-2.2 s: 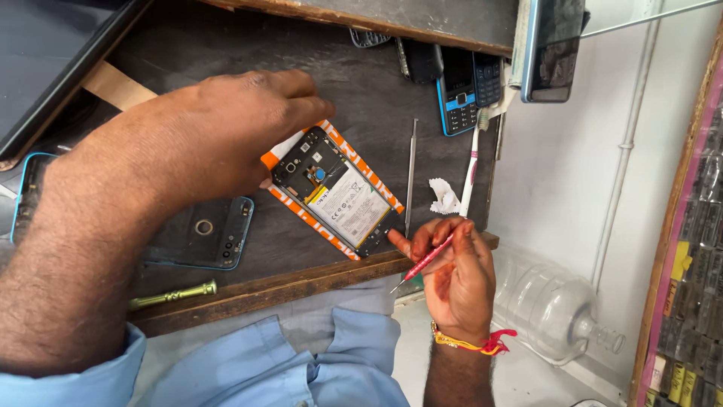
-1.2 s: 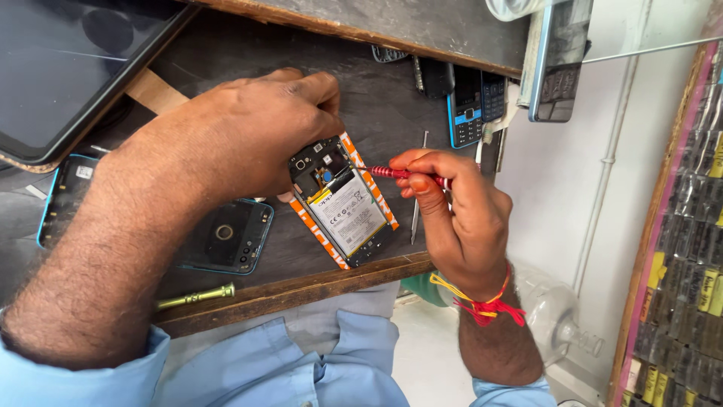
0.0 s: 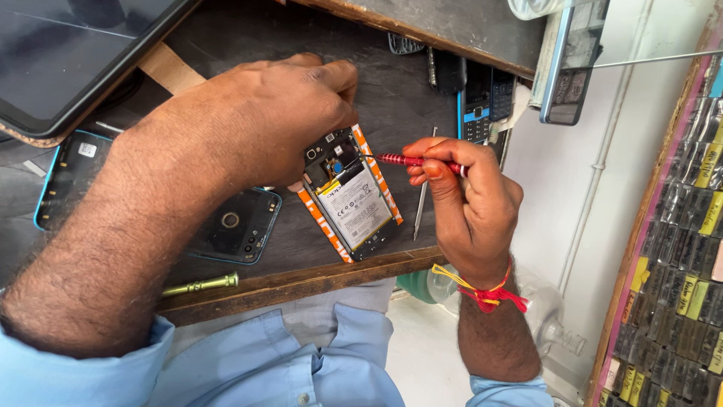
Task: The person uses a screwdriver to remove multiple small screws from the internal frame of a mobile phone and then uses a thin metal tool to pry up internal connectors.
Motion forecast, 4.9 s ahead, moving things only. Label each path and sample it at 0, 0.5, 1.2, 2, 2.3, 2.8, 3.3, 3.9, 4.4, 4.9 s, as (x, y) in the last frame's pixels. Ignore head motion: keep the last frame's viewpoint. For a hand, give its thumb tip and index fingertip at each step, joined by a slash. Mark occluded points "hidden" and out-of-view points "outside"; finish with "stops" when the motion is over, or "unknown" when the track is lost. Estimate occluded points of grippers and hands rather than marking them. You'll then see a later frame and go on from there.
red precision screwdriver: (418, 162) (411, 163) (396, 151) (387, 156) (394, 155) (398, 155) (396, 157) (399, 162) (406, 167) (414, 179)
left hand: (293, 180)/(339, 132) (294, 181)/(341, 131) (296, 171)/(337, 129) (292, 170)/(331, 133) (292, 168)/(327, 133) (295, 166)/(334, 132) (291, 163)/(327, 136) (297, 159)/(332, 132) (299, 175)/(335, 127) (328, 179)/(356, 142)
right hand: (429, 160)/(432, 153) (415, 158)/(420, 149) (391, 167)/(423, 149) (398, 169)/(397, 154) (397, 179)/(405, 146) (394, 190)/(405, 145) (393, 176)/(409, 158) (401, 172)/(411, 162) (403, 177)/(420, 168) (411, 186)/(433, 178)

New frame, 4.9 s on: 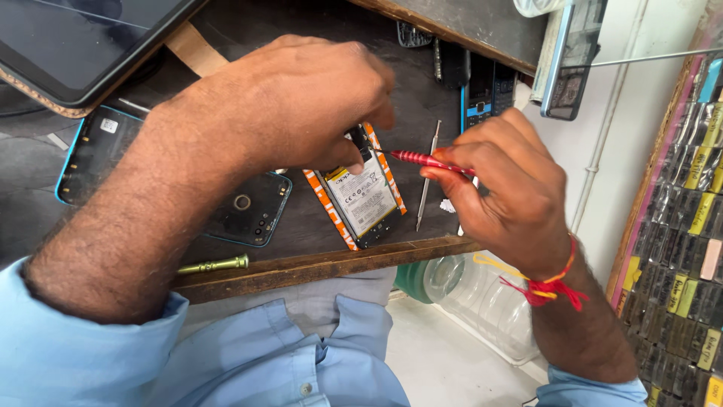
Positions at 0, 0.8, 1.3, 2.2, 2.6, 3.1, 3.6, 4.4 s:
red precision screwdriver: (429, 162) (480, 254) (446, 258) (450, 219) (380, 166) (376, 158) (414, 182) (442, 172)
left hand: (343, 162)/(372, 126) (356, 235)/(366, 197) (223, 210)/(221, 195) (319, 114)/(334, 117) (299, 103)/(294, 104) (290, 108)/(286, 111) (295, 105)/(297, 100) (318, 127)/(345, 95)
right hand: (425, 169)/(448, 161) (424, 226)/(450, 218) (417, 231)/(438, 221) (438, 243)/(445, 231) (368, 228)/(386, 198) (377, 219)/(396, 193) (414, 223)/(417, 212) (385, 244)/(423, 194)

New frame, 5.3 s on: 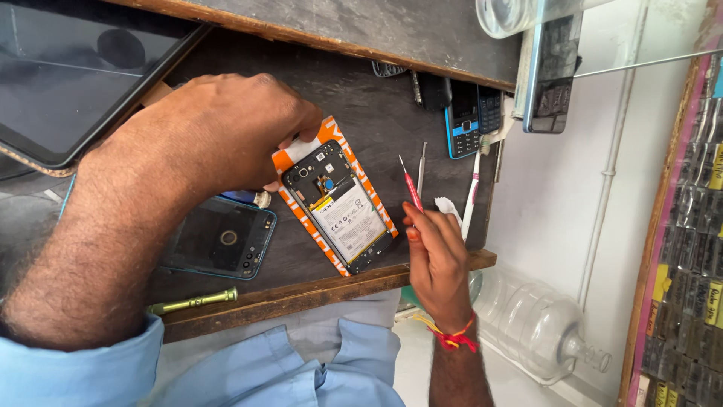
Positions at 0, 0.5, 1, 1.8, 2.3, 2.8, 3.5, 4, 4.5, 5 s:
red precision screwdriver: (413, 192) (396, 179) (386, 179) stops
left hand: (279, 170)/(302, 135) (278, 173)/(301, 134) (276, 178)/(295, 137) (286, 171)/(303, 133) (286, 171)/(304, 132) (278, 168)/(312, 129) (267, 180)/(318, 142) (268, 183)/(320, 139) (270, 176)/(318, 140) (265, 181)/(320, 137)
right hand: (411, 229)/(406, 204) (395, 215)/(393, 194) (407, 253)/(384, 249) (384, 262)/(372, 258) (397, 196)/(398, 183) (351, 191)/(350, 170) (351, 193)/(343, 177) (350, 192)/(336, 177) (353, 194)/(342, 175) (354, 181)/(344, 171)

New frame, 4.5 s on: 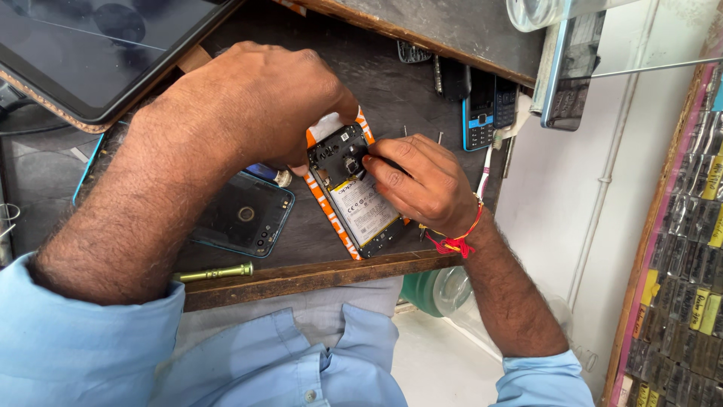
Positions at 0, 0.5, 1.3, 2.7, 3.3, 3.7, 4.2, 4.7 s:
thin metal pry tool: (439, 138) (439, 138) (439, 138) (439, 138) (439, 138) (439, 138) (434, 183) (484, 183)
black plastic motherboard cover: (340, 153) (340, 150) (413, 125) outside (435, 0) stops
right hand: (376, 179)/(369, 159) (378, 166)/(371, 155) (431, 151)/(432, 140) (458, 19)/(466, 3) (407, 187)/(407, 174) (367, 209)/(368, 194) (433, 209)/(439, 205) (463, 216)/(464, 198)

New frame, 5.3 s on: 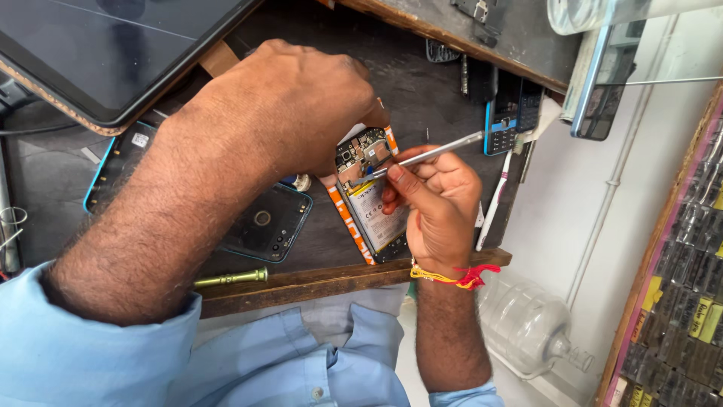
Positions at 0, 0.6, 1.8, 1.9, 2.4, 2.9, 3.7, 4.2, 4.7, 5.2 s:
thin metal pry tool: (418, 158) (422, 148) (435, 166) (426, 227) (364, 258) (363, 260) (372, 259) (457, 267) (458, 274) (458, 274)
blue fingerprint sensor with flex cable: (368, 170) (368, 170) (368, 170) (368, 170) (368, 170) (368, 170) (368, 170) (397, 153) (432, 133) (475, 109)
opened smartphone with exposed battery: (375, 198) (378, 197) (377, 198) (378, 198) (379, 194) (380, 195) (379, 197) (392, 188) stops
left hand: (332, 153)/(374, 130) (333, 154)/(367, 128) (343, 132)/(367, 126) (341, 141)/(367, 128) (340, 139)/(366, 124) (343, 134)/(358, 119) (338, 136)/(364, 126) (341, 154)/(339, 151) (343, 164)/(341, 163) (438, 122)/(446, 111)
right hand: (395, 171)/(401, 159) (391, 165)/(400, 157) (412, 178)/(419, 165) (399, 214)/(415, 209) (360, 227)/(371, 246) (360, 229)/(369, 248) (366, 254)/(380, 261) (444, 243)/(456, 252) (440, 236)/(452, 246) (437, 234)/(452, 243)

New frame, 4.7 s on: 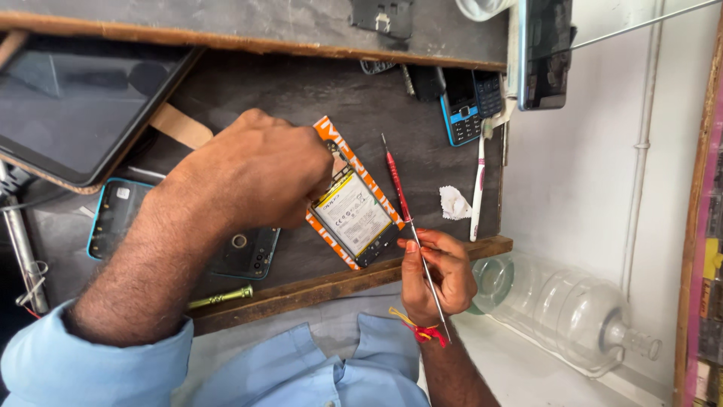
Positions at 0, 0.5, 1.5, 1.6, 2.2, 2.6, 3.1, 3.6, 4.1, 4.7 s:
thin metal pry tool: (428, 277) (426, 275) (431, 264) (448, 247) (427, 188) (430, 165) stops
blue fingerprint sensor with flex cable: (356, 152) (380, 123) outside outside outside hidden hidden hidden hidden hidden
opened smartphone with exposed battery: (348, 205) (348, 205) (348, 205) (348, 205) (344, 203) (343, 200) (343, 202) (335, 211) (336, 215) (342, 206)
left hand: (294, 192)/(293, 192) (338, 144)/(342, 132) (373, 12)/outside (361, 58)/(362, 44) (309, 196)/(349, 146) (300, 203)/(346, 145) (299, 204)/(343, 159) (296, 209)/(336, 161) (294, 212)/(328, 165) (297, 205)/(336, 162)
right hand: (412, 242)/(425, 250) (407, 240)/(422, 247) (411, 229)/(425, 232) (431, 216)/(440, 215) (444, 182)/(427, 163) (426, 194)/(423, 184) (387, 225)/(380, 200) (369, 193)/(331, 180) (358, 192)/(324, 186) (410, 195)/(408, 181)

